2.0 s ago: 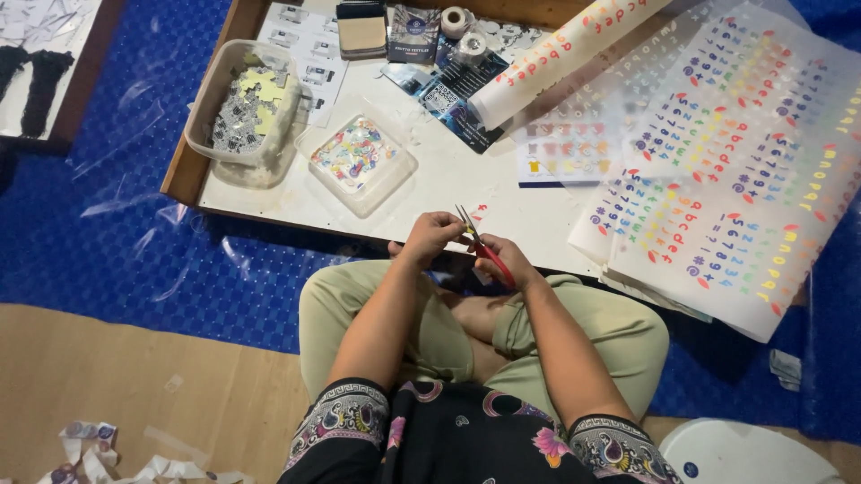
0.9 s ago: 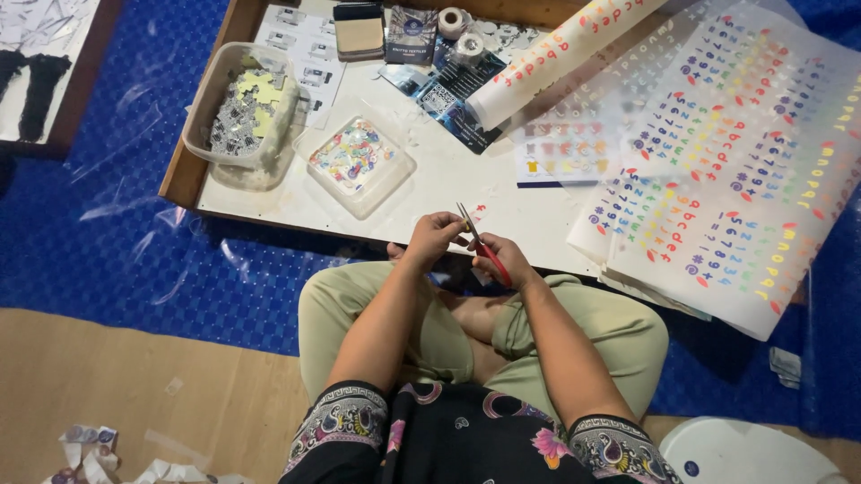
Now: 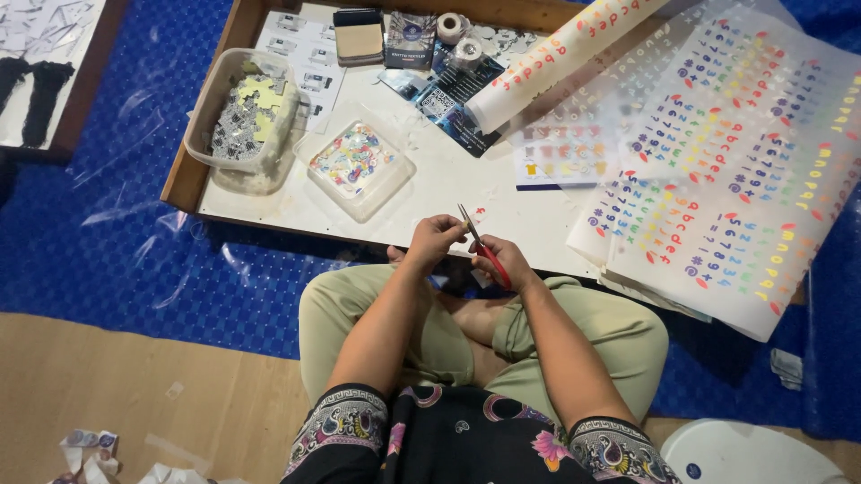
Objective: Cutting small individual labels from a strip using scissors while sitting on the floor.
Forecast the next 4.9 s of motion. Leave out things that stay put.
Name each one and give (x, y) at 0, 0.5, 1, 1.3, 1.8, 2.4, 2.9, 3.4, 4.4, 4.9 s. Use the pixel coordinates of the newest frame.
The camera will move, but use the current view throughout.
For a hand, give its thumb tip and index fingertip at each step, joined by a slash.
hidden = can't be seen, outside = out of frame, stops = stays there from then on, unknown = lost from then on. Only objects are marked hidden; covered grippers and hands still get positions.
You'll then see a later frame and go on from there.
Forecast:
left hand: (465, 230)/(465, 230) (461, 229)/(462, 229) (460, 224)/(462, 223) (463, 226)/(464, 224) (456, 221)/(459, 221) (459, 221)/(460, 222) (457, 224)/(460, 224) (459, 223)/(462, 222) (360, 175)/(355, 169) (346, 170)/(352, 169)

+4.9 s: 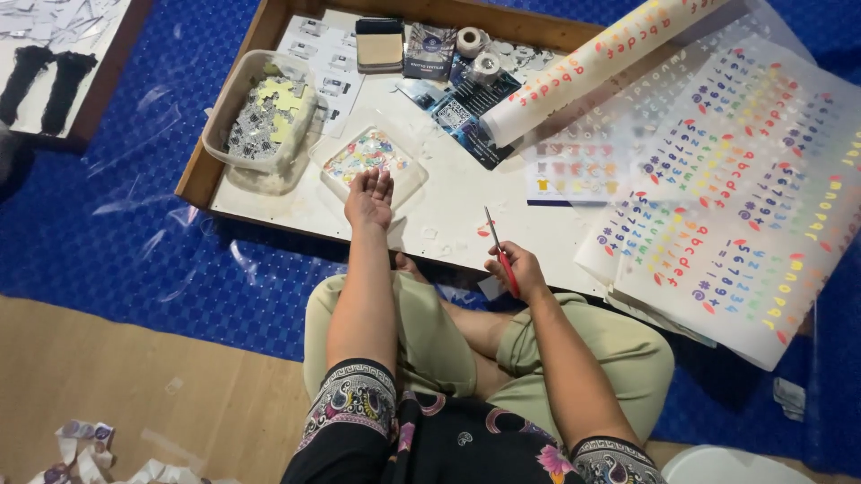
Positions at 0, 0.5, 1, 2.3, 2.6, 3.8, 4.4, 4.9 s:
red-handled scissors: (500, 253) (518, 240) (505, 242) (501, 255) (490, 263) (496, 255) (490, 260) (487, 260)
small red label: (483, 233) (483, 233) (483, 236) (466, 244) (467, 244) (459, 235) (464, 233) (467, 241)
left hand: (359, 174)/(365, 174) (456, 222)/(453, 221) (480, 238)/(478, 232) (462, 234)/(457, 218) (464, 236)/(453, 219) (454, 230)/(440, 206) (456, 231)/(445, 208) (462, 238)/(453, 212)
right hand: (481, 261)/(491, 255) (497, 240)/(517, 233) (487, 255)/(505, 241) (487, 261)/(486, 256) (478, 277)/(477, 268) (482, 272)/(483, 256) (478, 277)/(478, 266) (476, 275)/(477, 266)

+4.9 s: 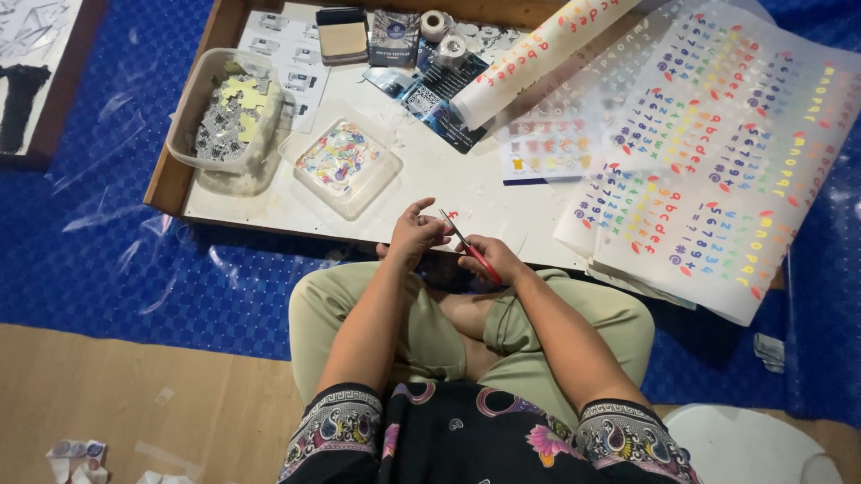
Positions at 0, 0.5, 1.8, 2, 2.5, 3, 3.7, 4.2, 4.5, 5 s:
red-handled scissors: (468, 246) (469, 245) (488, 229) (471, 248) (467, 248) (468, 246) (471, 248) (474, 240) (472, 243) (469, 249)
small red label: (447, 229) (448, 227) (464, 243) (447, 217) (448, 220) (449, 221) stops
left hand: (441, 226)/(431, 200) (441, 227)/(441, 225) (461, 243)/(459, 247) (444, 218)/(438, 222) (445, 222)/(440, 226) (446, 224)/(441, 227) (452, 226)/(446, 230) (452, 225)/(447, 223) (456, 220)/(450, 224) (453, 225)/(449, 233)
right hand: (458, 262)/(459, 253) (457, 258)/(460, 252) (473, 244)/(477, 223) (457, 263)/(464, 249) (455, 261)/(459, 250) (456, 261)/(461, 251) (458, 261)/(464, 253) (458, 256)/(466, 248) (457, 259)/(467, 246) (455, 265)/(459, 252)

